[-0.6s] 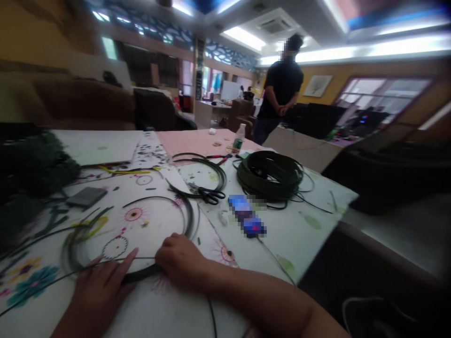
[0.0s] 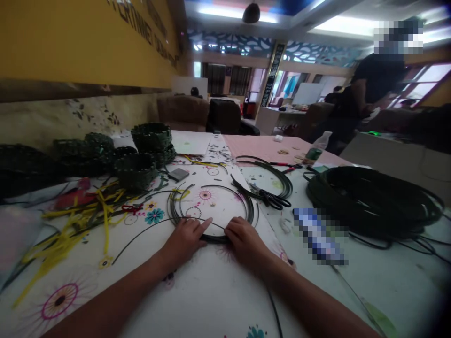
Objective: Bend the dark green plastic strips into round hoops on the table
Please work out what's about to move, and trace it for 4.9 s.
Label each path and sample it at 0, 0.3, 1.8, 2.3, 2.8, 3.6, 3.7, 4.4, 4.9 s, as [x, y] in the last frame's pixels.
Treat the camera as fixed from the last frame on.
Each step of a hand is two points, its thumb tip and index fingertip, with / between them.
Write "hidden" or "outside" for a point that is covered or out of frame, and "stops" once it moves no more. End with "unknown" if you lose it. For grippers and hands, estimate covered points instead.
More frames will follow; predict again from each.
bundle of curved dark green plastic strips: [214, 238] [218, 239] [206, 226] [235, 207] [217, 221] [210, 244] [209, 244] [212, 248] [213, 243]
single long dark green plastic strip: [217, 225] [215, 217] [211, 234] [221, 212] [210, 225] [211, 235] [210, 230] [212, 225] hidden
left hand: [204, 241]/[212, 221] [204, 240]/[203, 239] unknown
right hand: [226, 228]/[230, 240] [230, 225]/[234, 236] [228, 233]/[234, 240] [244, 217]/[246, 223] [228, 224]/[233, 230] [233, 237]/[227, 230] [235, 233]/[233, 234] [253, 207]/[248, 209] [229, 235]/[223, 219]

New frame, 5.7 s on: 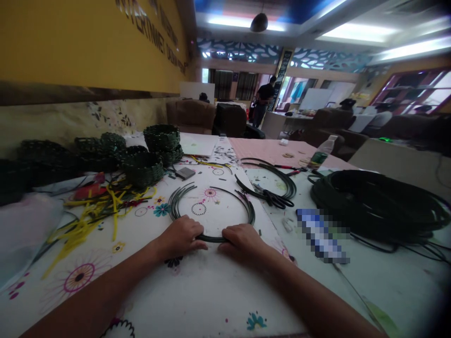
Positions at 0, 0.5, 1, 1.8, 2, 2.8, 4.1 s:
bundle of curved dark green plastic strips: [214, 239] [213, 236] [200, 214] [212, 235] stops
left hand: [209, 247]/[197, 238] [203, 240]/[196, 236] [193, 218]/[186, 217] [204, 236]/[196, 236] [204, 236]/[196, 237] [204, 243]/[196, 239] [202, 243]/[196, 239]
right hand: [218, 246]/[228, 244] [217, 245]/[222, 233] [248, 210]/[245, 202] [221, 237]/[223, 237] [221, 238]/[227, 240] [220, 243]/[227, 242] [219, 244]/[227, 242]

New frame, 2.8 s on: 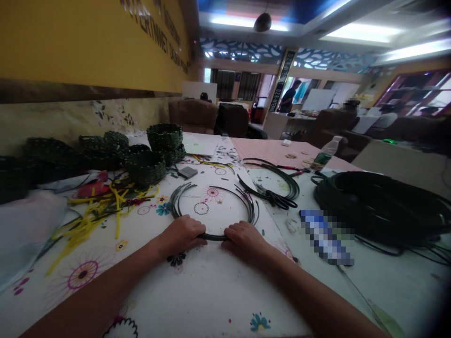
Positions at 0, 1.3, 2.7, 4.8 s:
bundle of curved dark green plastic strips: [215, 238] [215, 237] [229, 249] [219, 237]
right hand: [223, 243]/[230, 242] [222, 243]/[230, 242] [232, 164]/[232, 162] unknown

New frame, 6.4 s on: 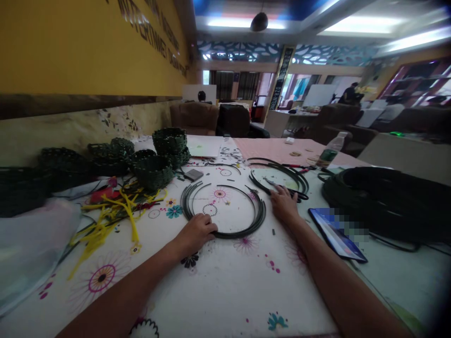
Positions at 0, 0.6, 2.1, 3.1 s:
bundle of curved dark green plastic strips: [227, 235] [218, 228] [199, 226] [202, 226]
left hand: [215, 235]/[215, 233] [213, 231]/[214, 226] [176, 191]/[172, 209] [175, 193]/[172, 212]
right hand: [274, 196]/[269, 192] [227, 235]/[231, 234] [234, 221]/[229, 206] [263, 191]/[250, 185]

